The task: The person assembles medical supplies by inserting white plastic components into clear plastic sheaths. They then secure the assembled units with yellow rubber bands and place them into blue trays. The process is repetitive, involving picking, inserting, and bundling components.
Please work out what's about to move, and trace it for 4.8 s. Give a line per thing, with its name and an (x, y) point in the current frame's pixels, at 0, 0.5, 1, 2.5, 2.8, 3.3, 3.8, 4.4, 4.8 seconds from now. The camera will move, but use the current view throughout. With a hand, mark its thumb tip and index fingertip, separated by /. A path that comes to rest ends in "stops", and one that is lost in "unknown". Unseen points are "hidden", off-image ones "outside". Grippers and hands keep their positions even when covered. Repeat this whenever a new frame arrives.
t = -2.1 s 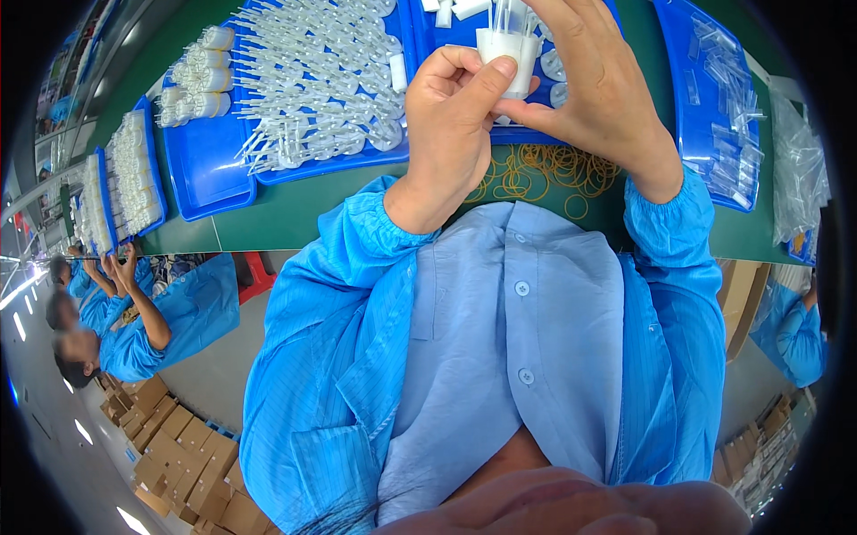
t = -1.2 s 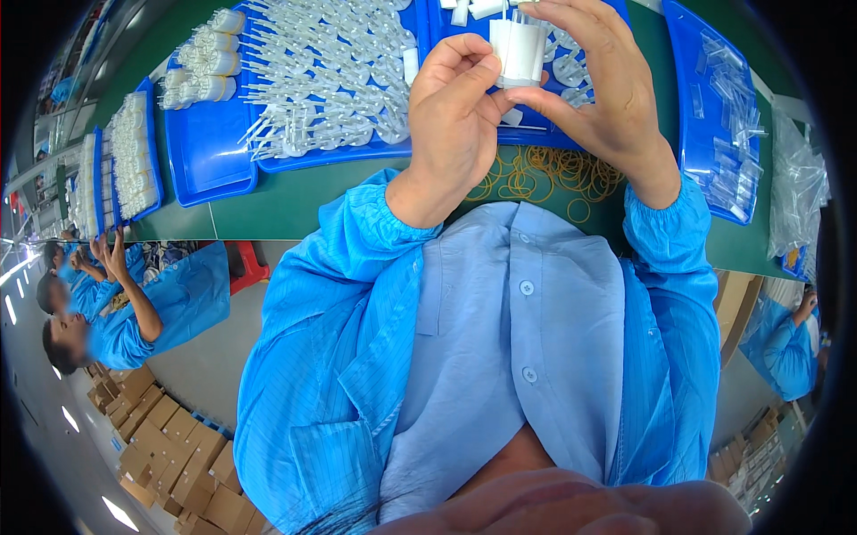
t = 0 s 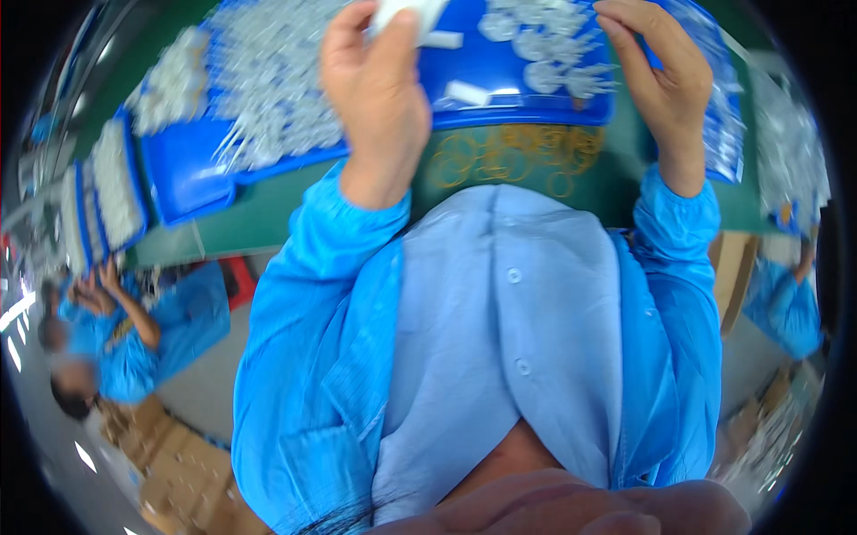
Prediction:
white foam wedge cluster on pronged holder: (412, 13) (480, 38) (486, 37) (444, 14) (445, 13) (454, 18) (455, 17) (455, 30) (470, 33)
clear plastic sheath: hidden hidden hidden outside outside outside (510, 5) (516, 11) (501, 3)
left hand: (398, 15)/(382, 2) (472, 47)/(462, 15) (490, 57)/(473, 15) (457, 48)/outside (451, 43)/outside (467, 51)/outside (463, 46)/(450, 15) (475, 48)/(434, 31) (471, 46)/(446, 39)
right hand: (622, 15)/(625, 7) (704, 110)/(710, 94) (690, 69)/(688, 52) outside outside outside outside (545, 2)/outside outside

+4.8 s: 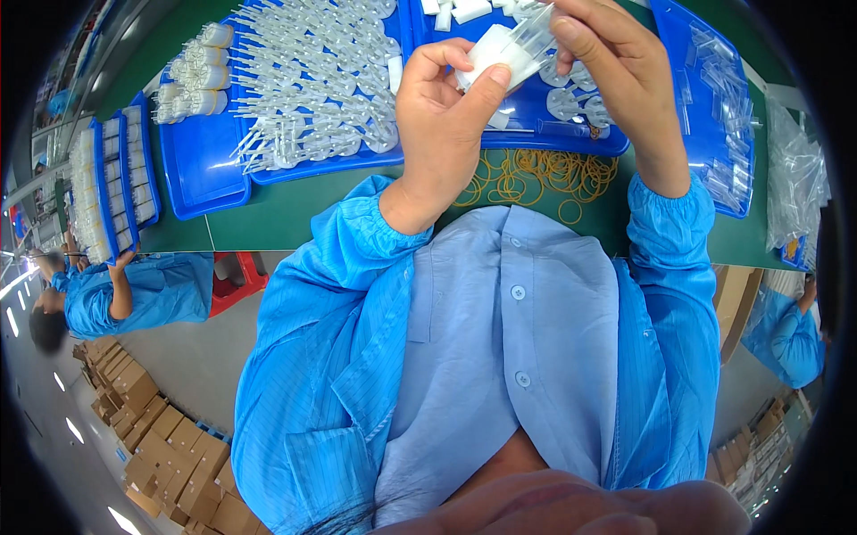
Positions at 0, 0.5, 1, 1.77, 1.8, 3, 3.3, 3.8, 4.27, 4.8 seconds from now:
white foam wedge cluster on pronged holder: (499, 59) (494, 65) (486, 56) (487, 49) (488, 50) (477, 43) (481, 41) (491, 44) (487, 43) (477, 54)
clear plastic sheath: (534, 31) (506, 35) (494, 52) hidden hidden hidden hidden hidden hidden hidden
clear plastic sheath: hidden hidden hidden (685, 81) (683, 80) (578, 5) (581, 12) (554, 28) (551, 32) (520, 44)
left hand: (500, 72)/(475, 62) (476, 65)/(473, 62) (456, 65)/(462, 53) (491, 69)/(460, 39) (493, 70)/(462, 39) (479, 68)/(450, 37) (484, 67)/(454, 36) (498, 76)/(462, 33) (497, 75)/(470, 38) (489, 64)/(479, 40)
right hand: (561, 24)/(536, 3) (492, 94)/outside (495, 99)/(500, 0) (691, 91)/(696, 83) (688, 92)/(695, 82) (611, 10)/outside (615, 5)/outside (593, 24)/(587, 3) (589, 30)/(582, 6) (562, 42)/(557, 20)

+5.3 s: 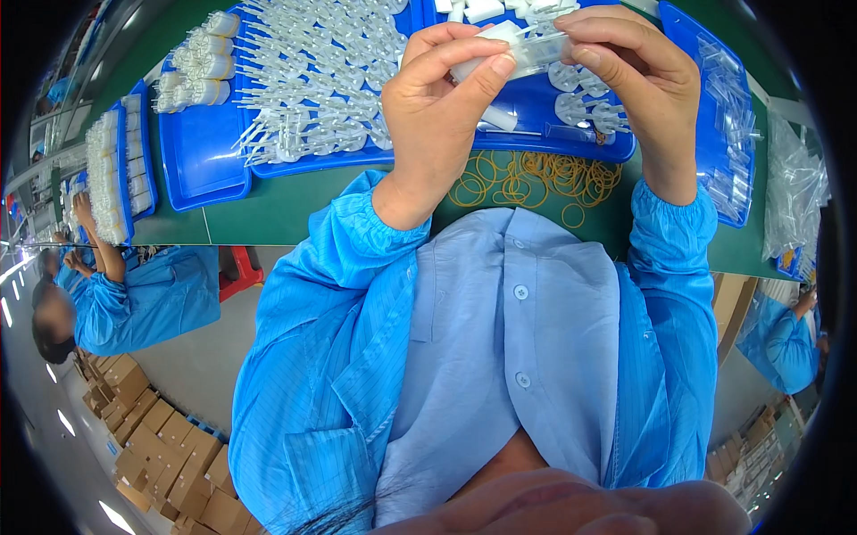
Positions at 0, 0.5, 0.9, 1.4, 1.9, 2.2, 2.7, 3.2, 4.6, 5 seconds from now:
white foam wedge cluster on pronged holder: (497, 53) (509, 51) (515, 56) (513, 61) (528, 68) (532, 69) (529, 66) (528, 69) (516, 64) (516, 63)
clear plastic sheath: (537, 51) (553, 39) (558, 35) (537, 27) (563, 35) (572, 34) (569, 38) (558, 43) (530, 40) (522, 59)
left hand: (507, 69)/(502, 49) (509, 70)/(484, 46) (515, 75)/(495, 52) (511, 75)/(489, 65) (526, 88)/(499, 76) (527, 92)/(501, 78) (522, 89)/(495, 76) (522, 89)/(491, 74) (496, 71)/(486, 56) (495, 62)/(486, 49)
right hand: (580, 49)/(573, 22) (588, 38)/(586, 16) (589, 28)/(586, 3) (553, 44)/outside (591, 33)/outside (593, 32)/outside (596, 28)/outside (586, 33)/(583, 6) (527, 94)/outside (523, 87)/(535, 33)

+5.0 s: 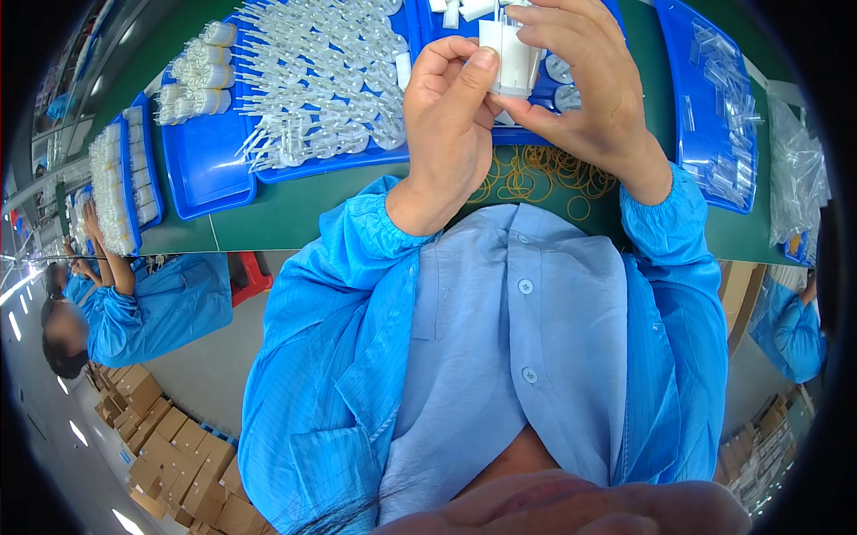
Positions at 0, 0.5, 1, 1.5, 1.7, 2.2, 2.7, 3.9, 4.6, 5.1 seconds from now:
white foam wedge cluster on pronged holder: (510, 56) (496, 45) (506, 45) (482, 34) (484, 35) (483, 32) (502, 37) (491, 44) (497, 51) (493, 51)
clear plastic sheath: hidden hidden (689, 81) outside outside outside (561, 13) (535, 31) (541, 33) (497, 17)
left hand: (489, 57)/(480, 45) (498, 60)/(474, 27) (505, 65)/(488, 27) (498, 60)/(460, 19) (498, 60)/(463, 19) (498, 57)/(460, 15) (492, 60)/(477, 24) (494, 55)/(488, 41) (517, 73)/(474, 46) (487, 53)/(475, 51)
right hand: (519, 80)/(527, 26) (709, 98)/(721, 87) (706, 97)/(699, 80) outside outside outside (594, 4)/outside (567, 21)/(544, 11) (575, 22)/(547, 9) (507, 90)/outside

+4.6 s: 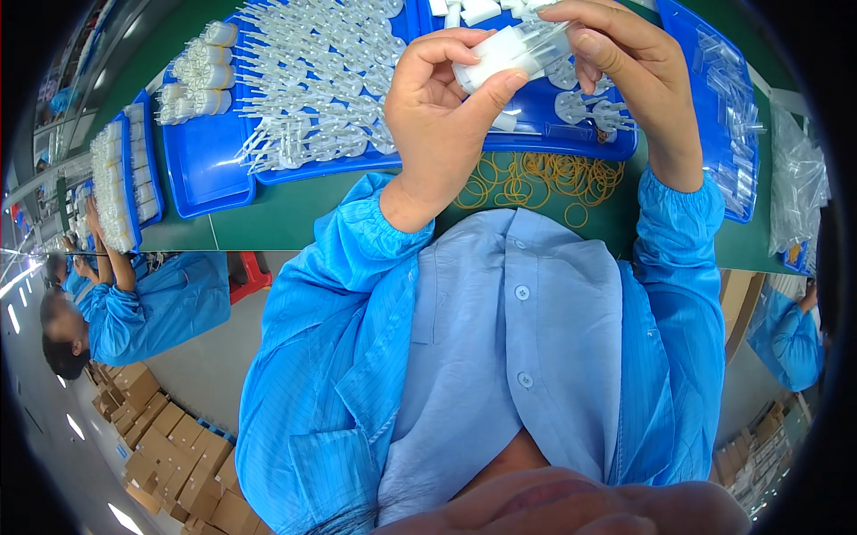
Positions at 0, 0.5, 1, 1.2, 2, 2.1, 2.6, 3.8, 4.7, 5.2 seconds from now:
white foam wedge cluster on pronged holder: (498, 59) (494, 58) (502, 59) (504, 58) (505, 48) (509, 48) (503, 40) (500, 42) (498, 44) (493, 49)
clear plastic sheath: (544, 41) (499, 24) (506, 53) (510, 55) hidden hidden hidden hidden hidden hidden
clear plastic sheath: hidden hidden hidden hidden (718, 111) (714, 111) (571, 11) (571, 24) (558, 30) (540, 48)
left hand: (518, 81)/(475, 53) (488, 60)/(476, 58) (467, 58)/(476, 50) (476, 58)/(478, 48) (503, 67)/(487, 32) (508, 69)/(488, 32) (497, 70)/(477, 32) (492, 69)/(471, 33) (492, 65)/(488, 34) (502, 70)/(484, 45)
right hand: (579, 32)/(551, 16) (507, 99)/outside (506, 88)/(517, 3) (504, 87)/(517, 18) (716, 114)/(724, 114) (714, 112)/(723, 109) (603, 10)/outside (609, 17)/outside (593, 30)/(573, 4) (583, 39)/(560, 15)

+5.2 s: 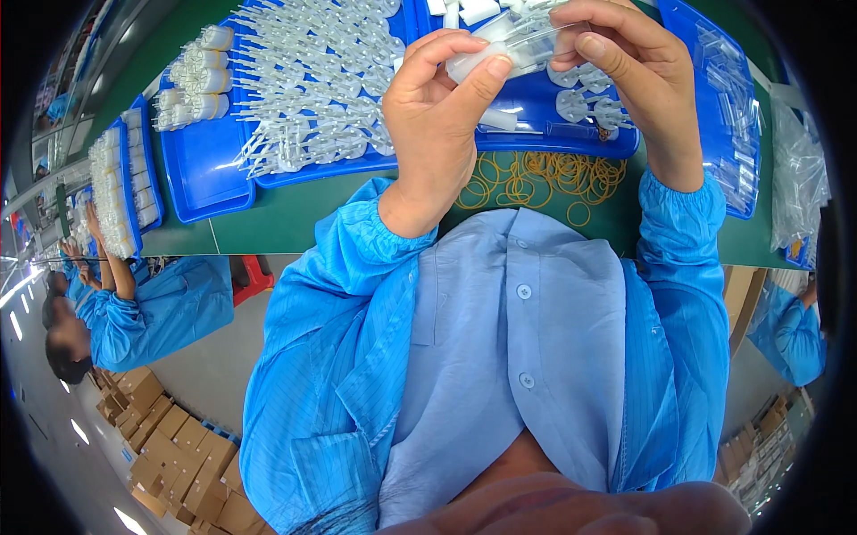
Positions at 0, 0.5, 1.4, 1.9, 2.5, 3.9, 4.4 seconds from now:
white foam wedge cluster on pronged holder: (493, 48) (490, 46) (497, 48) (512, 55) (502, 60) (478, 66) (454, 141)
clear plastic sheath: (541, 47) (528, 46) (536, 40) (547, 33) (510, 27) hidden hidden
left hand: (502, 70)/(483, 45) (492, 63)/(482, 45) (503, 68)/(469, 51) (515, 79)/(482, 60) (498, 66)/(479, 63) (527, 83)/(516, 65) (491, 153)/(475, 129)
right hand: (584, 37)/(560, 13) (572, 36)/(556, 9) (578, 30)/(572, 2) (584, 18)/outside (511, 114)/outside (558, 74)/(561, 30) (555, 190)/(556, 180)

